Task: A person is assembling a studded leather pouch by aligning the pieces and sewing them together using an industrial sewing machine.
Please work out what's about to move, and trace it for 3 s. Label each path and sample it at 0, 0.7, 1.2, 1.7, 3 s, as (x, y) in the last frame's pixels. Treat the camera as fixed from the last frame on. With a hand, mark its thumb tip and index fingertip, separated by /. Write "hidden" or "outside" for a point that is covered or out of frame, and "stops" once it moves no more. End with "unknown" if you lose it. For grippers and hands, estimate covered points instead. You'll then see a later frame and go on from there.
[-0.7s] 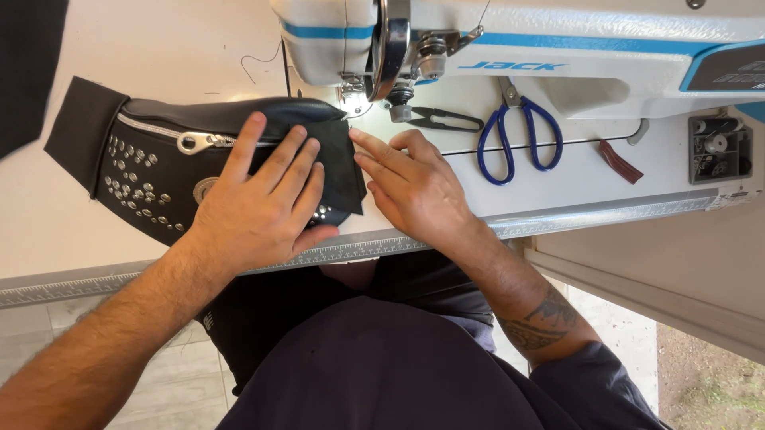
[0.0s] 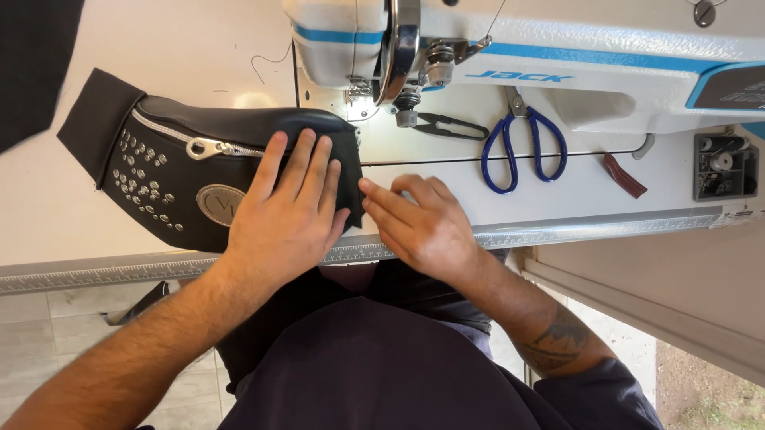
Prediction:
black studded leather pouch: (209, 170) (221, 169) (219, 166) (218, 166) (212, 127)
left hand: (350, 207)/(335, 163) (353, 208)/(347, 156) (352, 205)/(350, 153) (355, 204)/(350, 150) (353, 167)/(345, 107)
right hand: (374, 209)/(366, 199) (381, 223)/(372, 212) (383, 218)/(378, 211) (380, 219)/(375, 214) (377, 152)/(365, 115)

